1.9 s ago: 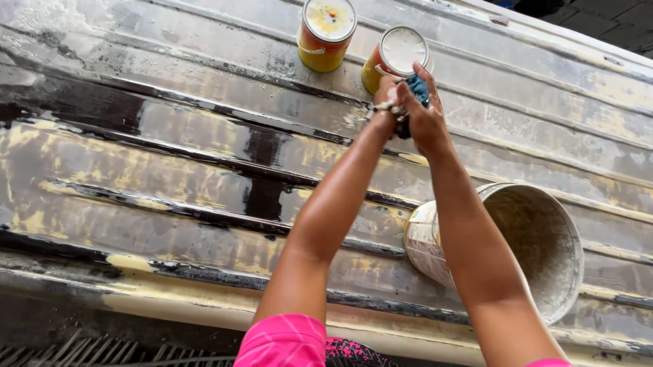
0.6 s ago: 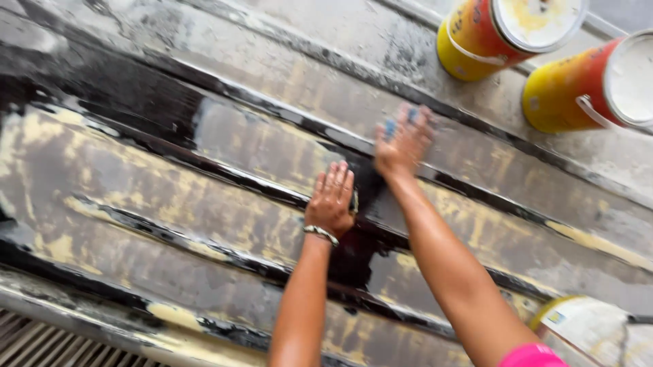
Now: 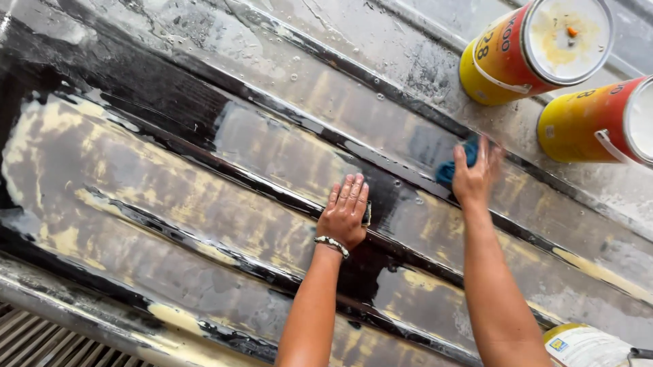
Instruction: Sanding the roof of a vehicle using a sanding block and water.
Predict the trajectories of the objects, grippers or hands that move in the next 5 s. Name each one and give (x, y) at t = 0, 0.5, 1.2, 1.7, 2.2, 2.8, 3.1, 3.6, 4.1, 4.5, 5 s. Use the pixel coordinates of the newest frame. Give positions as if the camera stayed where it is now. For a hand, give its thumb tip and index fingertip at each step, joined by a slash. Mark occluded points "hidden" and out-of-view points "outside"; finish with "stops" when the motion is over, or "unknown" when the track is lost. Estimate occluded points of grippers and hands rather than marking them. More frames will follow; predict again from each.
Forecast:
blue cloth rag: (458, 164) (211, 58) (361, 221) (380, 203) (473, 188) (362, 126) (552, 188) (324, 134) (444, 236) (572, 345) hidden
black sanding block: (360, 212) hidden hidden hidden (365, 212) (371, 211) (371, 209) (372, 214) (373, 219) (373, 215) (416, 258)
left hand: (358, 213)/(363, 183) (361, 213)/(357, 185) (366, 207)/(371, 184) (369, 210)/(370, 183) (370, 212)/(369, 182) (376, 216)/(375, 182) (375, 210)/(375, 179) (379, 216)/(376, 184) (378, 221)/(379, 189) (377, 220)/(378, 189) (421, 260)/(423, 248)
right hand: (458, 149)/(485, 135) (234, 57)/(234, 39) (352, 230)/(354, 210) (366, 203)/(365, 197) (467, 180)/(472, 173) (377, 130)/(371, 111) (529, 187)/(554, 184) (330, 134)/(318, 118) (397, 188)/(407, 166) (612, 342)/(599, 311) outside

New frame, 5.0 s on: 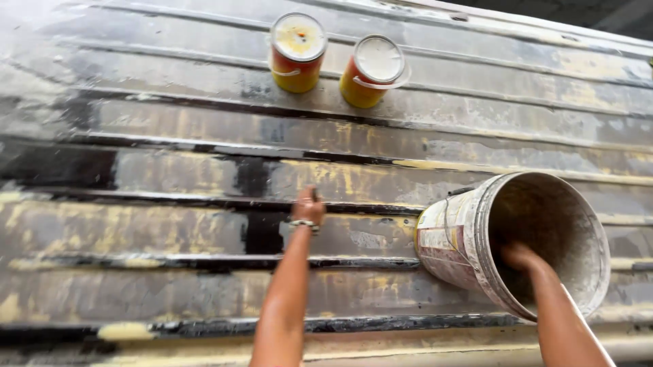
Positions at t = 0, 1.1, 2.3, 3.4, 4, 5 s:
blue cloth rag: hidden (395, 78) (312, 157) stops
black sanding block: (312, 196) hidden (337, 135) (327, 134) (292, 128) (322, 140)
left hand: (315, 195)/(314, 188) (393, 170)/(390, 163) (280, 160)/(250, 152) (281, 149)/(249, 145) stops
right hand: (497, 248)/(497, 242) (398, 38)/(396, 52) (340, 140)/(338, 125) (323, 140)/(321, 135) (289, 135)/(289, 133) (316, 149)/(313, 145)

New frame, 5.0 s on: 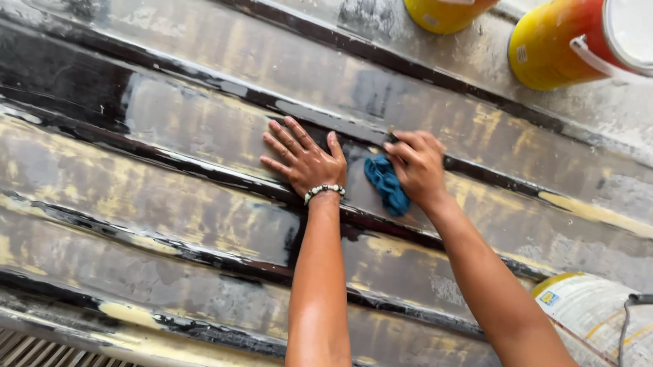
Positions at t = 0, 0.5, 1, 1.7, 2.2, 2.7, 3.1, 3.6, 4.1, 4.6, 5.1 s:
black sanding block: (398, 144) (449, 111) (454, 106) (357, 45) (340, 34) (356, 39) (501, 108) (507, 110) (511, 130) (497, 111) (461, 136)
left hand: (329, 136)/(282, 121) (328, 133)/(282, 117) (332, 135)/(284, 120) (347, 137)/(309, 110) (346, 136)/(307, 108) (346, 135)/(308, 106) (346, 135)/(307, 107) (348, 134)/(309, 107) (348, 133)/(309, 106) stops
right hand: (383, 155)/(381, 148) (443, 121)/(444, 105) (450, 113)/(447, 96) (349, 56)/(350, 37) (331, 48)/(330, 43) (352, 56)/(352, 46) (497, 114)/(500, 112) (496, 116)/(499, 114) (508, 141)/(510, 122) (493, 120)/(492, 105) (468, 140)/(473, 126)

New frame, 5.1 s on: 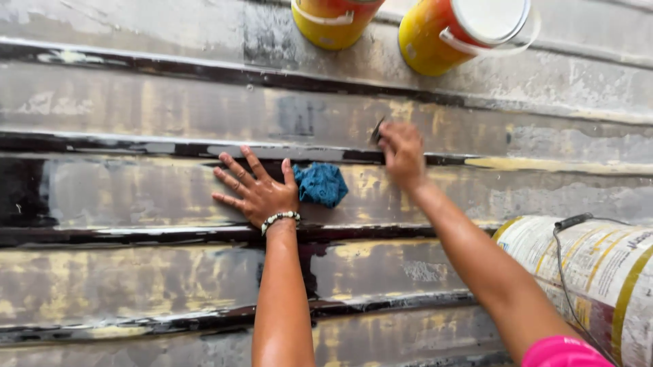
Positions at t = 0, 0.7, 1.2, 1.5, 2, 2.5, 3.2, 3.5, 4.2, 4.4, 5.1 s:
black sanding block: (383, 134) (350, 141) (356, 134) (298, 133) (323, 129) (300, 94) (280, 106) (304, 107) (357, 96) (289, 90) (374, 100)
right hand: (390, 135)/(390, 122) (346, 147)/(340, 145) (353, 145)/(348, 143) (299, 147)/(295, 142) (319, 136)/(314, 133) (303, 109)/(295, 95) (280, 120)/(274, 112) (306, 115)/(301, 105) (354, 106)/(348, 98) (299, 102)/(294, 94) (375, 108)/(369, 101)

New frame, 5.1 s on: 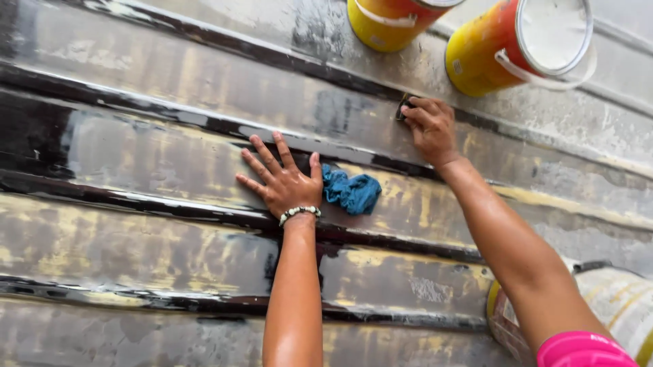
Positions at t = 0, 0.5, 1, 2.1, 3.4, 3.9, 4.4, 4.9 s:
black sanding block: (407, 109) (373, 103) (395, 139) (427, 138) (393, 136) (356, 116) (318, 101) (308, 96)
left hand: (314, 150)/(271, 127) (315, 152)/(275, 129) (315, 148)/(271, 125) (319, 149)/(277, 123) (348, 159)/(284, 125) (350, 155)/(288, 123) (346, 156)/(287, 123) (344, 154)/(285, 122)
right hand: (407, 117)/(402, 109) (368, 121)/(367, 119) (398, 140)/(394, 129) (416, 147)/(415, 139) (391, 138)/(395, 128) (352, 122)/(347, 115) (313, 115)/(308, 111) (304, 111)/(298, 107)

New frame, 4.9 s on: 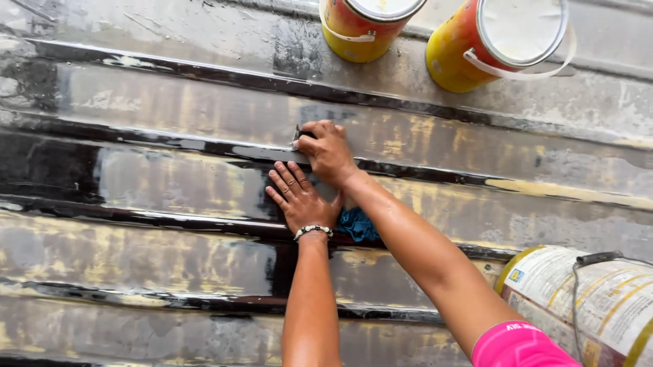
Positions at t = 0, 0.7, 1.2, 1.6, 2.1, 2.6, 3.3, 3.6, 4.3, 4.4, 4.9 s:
blue cloth rag: (357, 224) (357, 224) (357, 224) (357, 224) (357, 224) (357, 224) (357, 224) (357, 224) (367, 210) (360, 212) (361, 186)
black sanding block: (304, 138) (357, 136) (378, 105) (370, 108) (381, 108) (386, 114) (445, 128) (361, 150) (367, 149) stops
left hand: (342, 184)/(286, 162) (348, 188)/(289, 165) (346, 183)/(288, 163) (347, 184)/(289, 163) (348, 184)/(290, 164) (348, 184)/(290, 163) (348, 184)/(291, 162) (346, 183)/(286, 161) (369, 211)/(364, 189) (370, 218)/(362, 195) (386, 192)/(352, 150)
right hand: (302, 151)/(297, 148) (353, 145)/(349, 140) (372, 116)/(371, 106) (367, 116)/(369, 112) (374, 118)/(379, 112) (382, 120)/(386, 118) (436, 131)/(440, 130) (354, 160)/(356, 157) (361, 150)/(367, 141) (360, 149)/(365, 139) (358, 148)/(366, 135)

